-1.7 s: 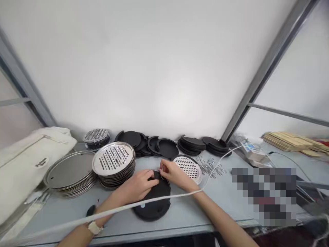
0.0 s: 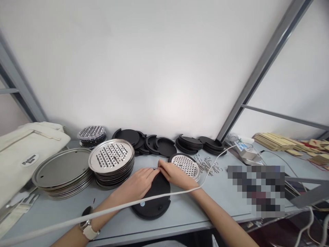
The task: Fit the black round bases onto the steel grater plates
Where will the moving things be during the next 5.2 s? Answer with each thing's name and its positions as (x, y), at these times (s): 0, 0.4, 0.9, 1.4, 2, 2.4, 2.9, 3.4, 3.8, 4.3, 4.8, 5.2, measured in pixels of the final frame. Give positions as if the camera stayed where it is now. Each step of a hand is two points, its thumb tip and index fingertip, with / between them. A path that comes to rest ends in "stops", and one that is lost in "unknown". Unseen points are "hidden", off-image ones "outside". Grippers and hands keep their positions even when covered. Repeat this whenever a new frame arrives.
left hand: (152, 180)/(161, 173) (148, 174)/(158, 162) (150, 169)/(157, 169) (154, 169)/(156, 173) (154, 168)/(156, 173) (155, 168)/(157, 171) (154, 169)/(158, 170) (154, 169)/(157, 172) (153, 169)/(159, 170) (154, 169)/(160, 168) (154, 169)/(161, 170) (153, 169)/(159, 171)

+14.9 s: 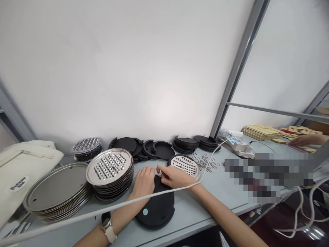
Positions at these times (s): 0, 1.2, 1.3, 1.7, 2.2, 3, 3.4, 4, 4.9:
right hand: (165, 177)/(160, 176) (161, 175)/(161, 177) (160, 174)/(159, 176) (160, 174)/(157, 174) (159, 175)/(160, 177) (159, 174)/(159, 174) (159, 174)/(160, 175) (158, 175)/(161, 175) (159, 172)/(162, 175)

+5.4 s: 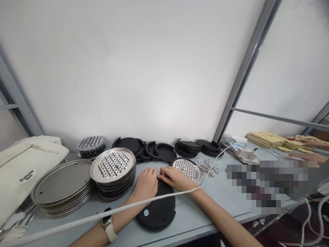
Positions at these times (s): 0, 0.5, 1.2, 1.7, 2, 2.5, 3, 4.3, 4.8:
right hand: (159, 177)/(164, 179) (160, 181)/(163, 181) (162, 173)/(165, 176) (162, 171)/(165, 173) (162, 172)/(164, 174) (163, 169)/(164, 174) (165, 174)/(170, 180) (164, 178)/(160, 177) (164, 179)/(160, 177)

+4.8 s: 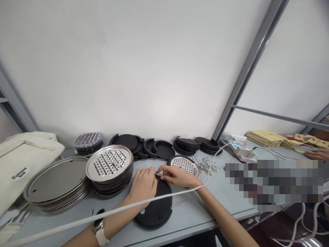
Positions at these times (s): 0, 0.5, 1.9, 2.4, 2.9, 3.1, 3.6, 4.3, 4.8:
black round base on steel plate: (152, 202) (151, 202) (154, 189) (153, 189) (154, 187) (153, 189) (153, 185) stops
small metal S-hook: (159, 174) (160, 174) (163, 168) (169, 153) (162, 165) (162, 165) (162, 166) (163, 168) (165, 164)
left hand: (153, 178)/(155, 179) (157, 190)/(157, 172) (150, 183)/(157, 183) (151, 182)/(157, 185) (157, 192)/(164, 184) (159, 199)/(169, 183) (151, 188)/(166, 182) (159, 173)/(158, 173) (159, 173)/(158, 172)
right hand: (162, 177)/(157, 175) (162, 177)/(158, 175) (165, 170)/(159, 167) (172, 157)/(172, 148) (164, 164)/(161, 165) (163, 165)/(160, 166) (164, 166)/(162, 168) (167, 169)/(164, 170) (168, 167)/(165, 167)

